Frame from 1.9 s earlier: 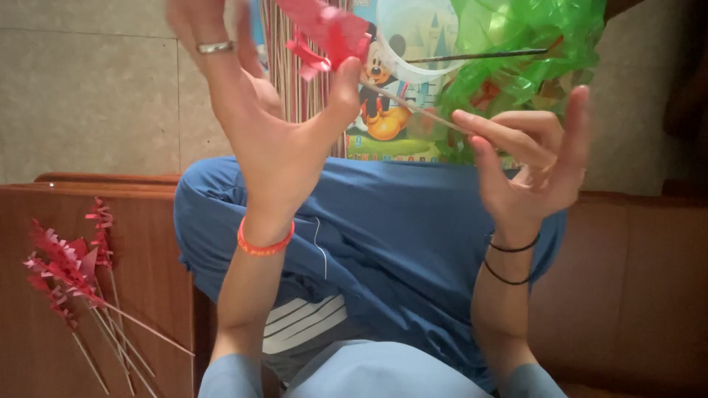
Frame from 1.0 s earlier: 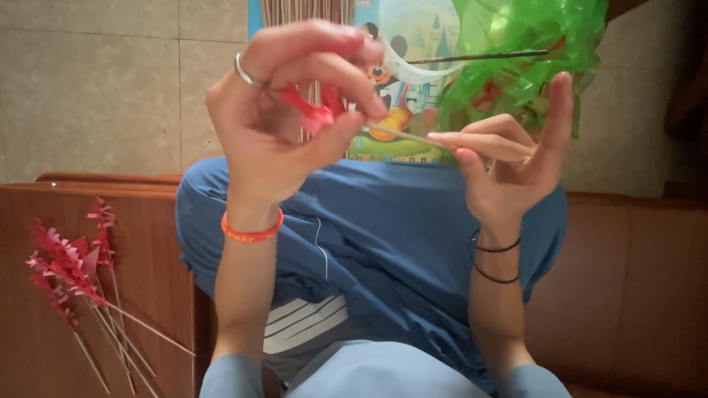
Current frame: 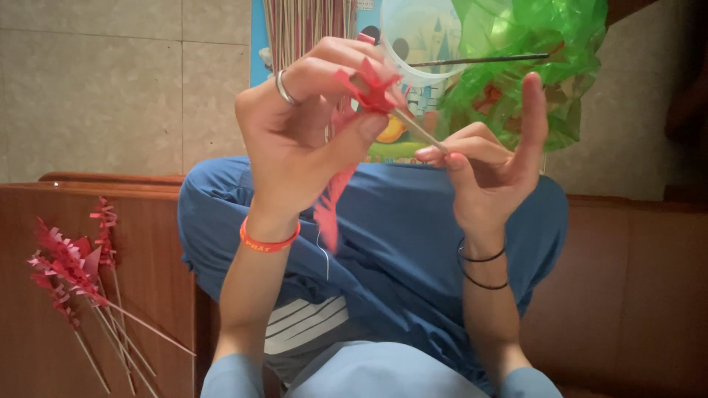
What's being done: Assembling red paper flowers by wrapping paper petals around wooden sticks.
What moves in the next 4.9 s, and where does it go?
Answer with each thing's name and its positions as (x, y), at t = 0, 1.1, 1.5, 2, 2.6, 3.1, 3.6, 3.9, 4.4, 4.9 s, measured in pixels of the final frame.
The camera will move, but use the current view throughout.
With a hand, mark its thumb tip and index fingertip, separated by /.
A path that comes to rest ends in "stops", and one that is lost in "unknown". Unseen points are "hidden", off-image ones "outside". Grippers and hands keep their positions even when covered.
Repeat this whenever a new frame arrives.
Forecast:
wooden stick wrapped with red paper petals: (389, 106) (381, 58) (383, 51) (387, 48) (402, 44) (382, 61) (386, 68) (389, 63) stops
left hand: (386, 119)/(369, 92) (373, 64)/(369, 55) (356, 49)/(380, 52) (370, 52)/(377, 18) (386, 72)/(377, 35) (373, 59)/(366, 39) (377, 65)/(372, 47) (379, 68)/(377, 48) stops
right hand: (448, 149)/(534, 88) (431, 134)/(500, 91) (438, 135)/(482, 98) (432, 139)/(462, 93) (435, 135)/(467, 91) (420, 139)/(471, 90) (442, 139)/(417, 122) (441, 143)/(431, 138) (440, 139)/(448, 124) (449, 137)/(453, 127)

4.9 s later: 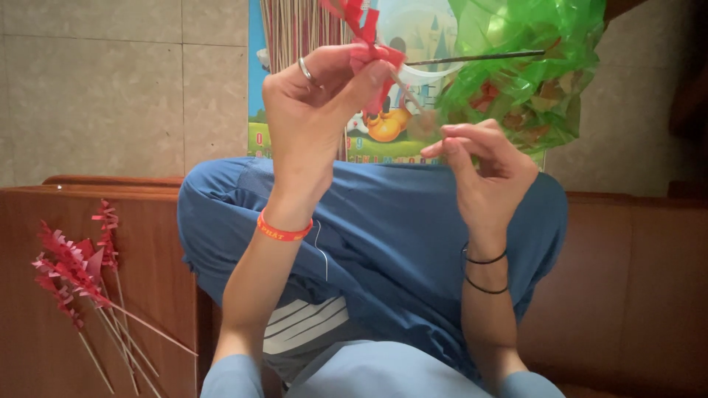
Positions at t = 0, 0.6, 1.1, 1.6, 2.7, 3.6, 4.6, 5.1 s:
wooden stick wrapped with red paper petals: (387, 66) (389, 68) (392, 63) (401, 59) (393, 55) (392, 62) (402, 69) (390, 69)
left hand: (377, 71)/(375, 50) (380, 77)/(372, 59) (385, 82)/(379, 58) (396, 80)/(392, 73) (395, 71)/(389, 56) (399, 78)/(397, 65) (404, 89)/(402, 71) (393, 81)/(393, 67)
right hand: (445, 137)/(448, 126) (451, 132)/(444, 109) (439, 143)/(434, 133) (437, 137)/(441, 122) (420, 141)/(404, 125) (411, 139)/(419, 113) (409, 146)/(413, 124) (417, 144)/(404, 134)

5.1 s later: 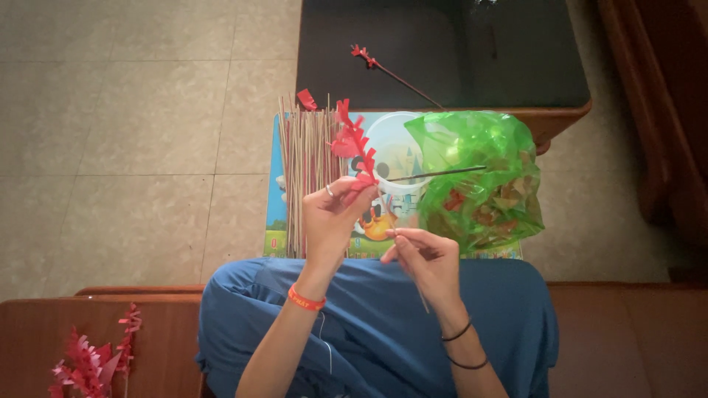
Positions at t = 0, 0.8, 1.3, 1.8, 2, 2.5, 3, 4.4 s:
wooden stick wrapped with red paper petals: (372, 186) (377, 185) (382, 184) (384, 188) (381, 188) (380, 190) (381, 187) (399, 184)
left hand: (373, 193)/(373, 184) (374, 193)/(377, 184) (382, 198)/(383, 185) (385, 196)/(395, 190) (382, 195)/(387, 183) (386, 199)/(380, 177) (383, 199)/(382, 177) (400, 206)/(398, 182)
right hand: (399, 237)/(388, 231) (392, 239)/(386, 231) (393, 237)/(390, 229) (393, 242)/(384, 230) (397, 238)/(384, 230) (385, 241)/(388, 225) (389, 243)/(390, 228) (408, 233)/(400, 188)

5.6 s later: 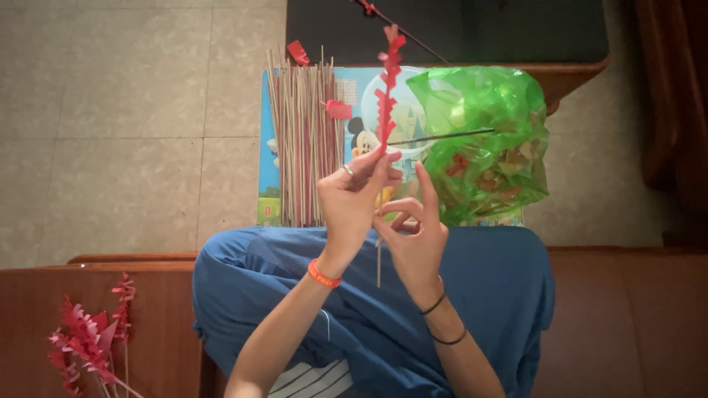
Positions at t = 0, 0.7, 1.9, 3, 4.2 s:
wooden stick wrapped with red paper petals: (383, 153) (243, 136) (133, 368) stops
left hand: (384, 162)/(387, 145) (235, 140)/(244, 129) (295, 162)/(298, 152) (350, 188)/(340, 171) (369, 153)/(370, 146)
right hand: (373, 217)/(422, 164) (498, 207)/(509, 187) (470, 210)/(477, 193) (460, 192)/(472, 170) (402, 209)/(399, 199)

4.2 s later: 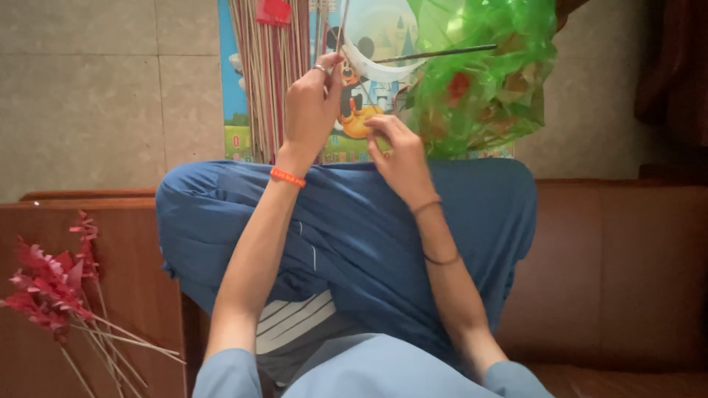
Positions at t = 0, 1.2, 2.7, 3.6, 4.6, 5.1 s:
thin bare wooden stick: (342, 33) hidden hidden (370, 78) (446, 15) (438, 65)
long red fringed paper strip: hidden (409, 101) (339, 36) (383, 73) (342, 71) (321, 62)
short red paper strip: hidden hidden (409, 117) (388, 143) stops
left hand: (339, 65)/(340, 56) (363, 82)/(361, 79) (335, 61)/(335, 61) (372, 115)/(369, 100) (339, 74)/(334, 66) (333, 71)/(324, 56)
right hand: (378, 136)/(375, 125) (416, 108)/(456, 80) (397, 130)/(425, 82) (409, 84)/(415, 44) (465, 20)/(454, 18) (398, 53)/(395, 46)

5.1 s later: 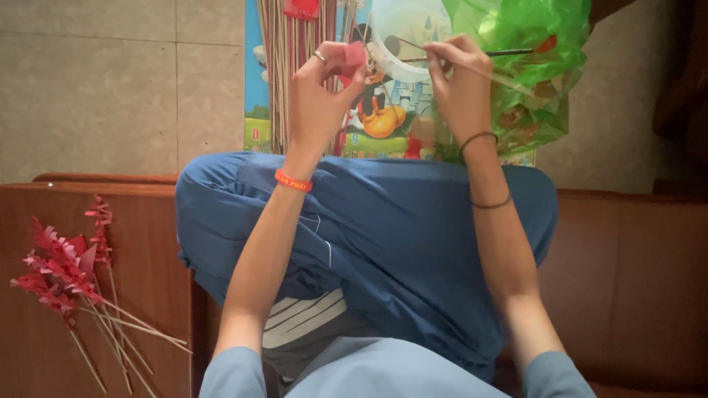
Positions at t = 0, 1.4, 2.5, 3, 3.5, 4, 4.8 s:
thin bare wooden stick: (470, 69) (440, 119) (447, 123) (442, 120) (432, 105) (467, 91) (442, 85)
long red fringed paper strip: (354, 59) (362, 66) (368, 67) (366, 70) (366, 63) (364, 60) (375, 66)
left hand: (365, 69)/(357, 53) (362, 63)/(367, 60) (369, 72)/(371, 64) (363, 64)/(372, 60) (368, 64)/(367, 51) (364, 63)/(363, 50) (377, 72)/(381, 66)
right hand: (430, 54)/(427, 47) (433, 100)/(432, 83) (443, 98)/(440, 90) (437, 103)/(431, 93) (436, 115)/(429, 96) (470, 76)/(465, 51) (517, 11)/outside

